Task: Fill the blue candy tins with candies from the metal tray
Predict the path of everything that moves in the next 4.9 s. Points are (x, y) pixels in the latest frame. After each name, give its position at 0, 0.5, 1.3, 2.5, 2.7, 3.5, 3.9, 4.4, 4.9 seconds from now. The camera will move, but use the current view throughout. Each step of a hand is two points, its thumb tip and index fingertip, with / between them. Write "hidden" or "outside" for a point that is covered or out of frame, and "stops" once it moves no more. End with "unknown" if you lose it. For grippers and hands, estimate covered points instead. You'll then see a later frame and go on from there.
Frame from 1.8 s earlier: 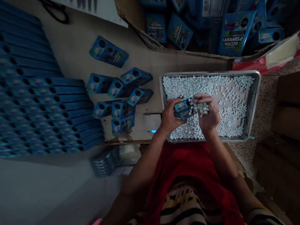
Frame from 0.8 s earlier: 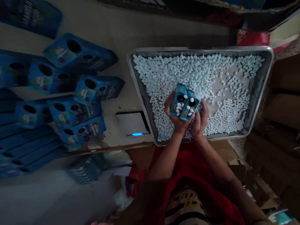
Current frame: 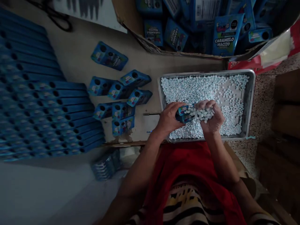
blue candy tin: (186, 109) (186, 108) (186, 111) (185, 97) (185, 97) (182, 99) (185, 100) (56, 55) (75, 63)
left hand: (183, 120)/(185, 105) (185, 121)/(183, 105) (193, 124)/(185, 107) (186, 101)/(184, 91) (188, 101)/(185, 92) (181, 103)/(180, 94) (183, 103)/(183, 94) (61, 71)/(21, 52) (122, 89)/(102, 74)
right hand: (214, 102)/(208, 107) (215, 94)/(207, 98) (216, 97)/(214, 104) (211, 71)/(205, 83) (203, 72)/(197, 84) (194, 94)/(194, 98) (184, 103)/(187, 96) (214, 105)/(218, 106) (206, 110)/(209, 107)

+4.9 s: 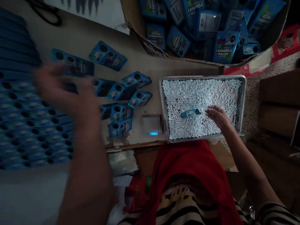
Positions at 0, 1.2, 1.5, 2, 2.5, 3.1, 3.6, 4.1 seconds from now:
blue candy tin: (191, 113) (192, 111) (188, 109) (177, 110) (184, 114) (178, 112) (7, 70) (71, 83)
left hand: (128, 90)/(109, 76) (191, 114)/(192, 109) (185, 112)/(187, 107) (177, 114)/(177, 107) (182, 116)/(185, 111) (181, 117)/(179, 109) (42, 78)/(4, 67) (81, 88)/(72, 87)
right hand: (208, 110)/(209, 108) (199, 112)/(193, 113) (199, 108)/(196, 108) (194, 108)/(193, 106) (189, 115)/(189, 110) (206, 113)/(207, 112) (201, 100)/(203, 96) outside

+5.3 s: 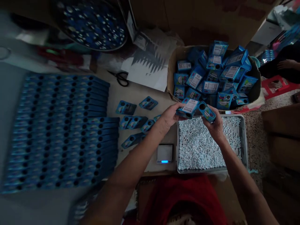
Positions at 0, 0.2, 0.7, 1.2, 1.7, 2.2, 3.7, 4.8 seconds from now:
blue candy tin: hidden (187, 116) (188, 134) (196, 140) (191, 153) (189, 184) (204, 141) (196, 146)
blue candy tin: (207, 112) (208, 118) (203, 134) (196, 130) (198, 146) (189, 172) (196, 135) (193, 140)
right hand: (203, 117)/(206, 106) (205, 123)/(207, 113) (206, 137)/(204, 124) (195, 135)/(197, 126) (200, 144)/(193, 143) (192, 160)/(191, 171) (210, 134)/(205, 131) (216, 135)/(206, 139)

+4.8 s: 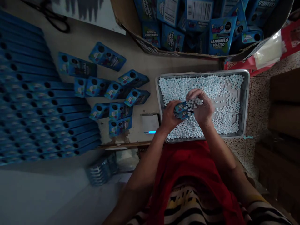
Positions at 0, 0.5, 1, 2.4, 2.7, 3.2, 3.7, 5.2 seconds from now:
blue candy tin: (184, 114) (178, 102) hidden (184, 111) (177, 109) (181, 113) (183, 115) (185, 116)
blue candy tin: (180, 108) (172, 96) hidden (181, 104) (170, 103) (176, 107) (178, 110) (184, 108)
left hand: (186, 115)/(181, 102) (182, 106)/(168, 95) unknown
right hand: (204, 92)/(192, 101) (214, 94)/(212, 91) (206, 93)/(202, 88) (200, 102)/(191, 106) (191, 136)/(186, 131) (195, 100)/(199, 95) (209, 96)/(206, 97) (198, 112)/(197, 111)

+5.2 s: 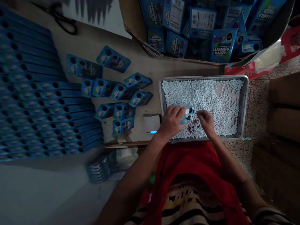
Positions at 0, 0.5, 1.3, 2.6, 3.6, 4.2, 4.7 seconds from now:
blue candy tin: (186, 118) (182, 119) (177, 115) (177, 115) (182, 116) (183, 114) (175, 113)
blue candy tin: (186, 111) (180, 111) (171, 110) (171, 97) (168, 97) stops
left hand: (184, 121)/(186, 108) (186, 122)/(178, 108) (175, 114)/(169, 106) (171, 100)/(169, 93) (182, 117)/(182, 112) (183, 116)/(183, 109) (177, 116)/(174, 110)
right hand: (199, 115)/(197, 114) (187, 99)/(192, 91) (205, 98)/(202, 107) (205, 106)/(205, 106) (189, 104)/(189, 113) (208, 97)/(202, 105) (188, 119)/(189, 109)

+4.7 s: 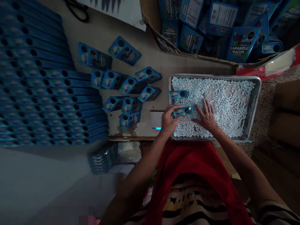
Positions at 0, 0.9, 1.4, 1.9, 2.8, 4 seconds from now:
blue candy tin: (183, 111) (187, 116) (187, 116) (187, 116) (136, 48) hidden
blue candy tin: (179, 94) (185, 98) (188, 100) (181, 98) (62, 3) (100, 27)
left hand: (185, 114)/(182, 108) (187, 101)/(187, 94) (186, 103)/(189, 95) (186, 103)/(185, 95) (85, 23)/outside outside
right hand: (194, 118)/(196, 108) (216, 86)/(212, 96) (215, 88)/(212, 94) (195, 121)/(190, 111) (147, 54)/(145, 48) (225, 16)/(229, 4)

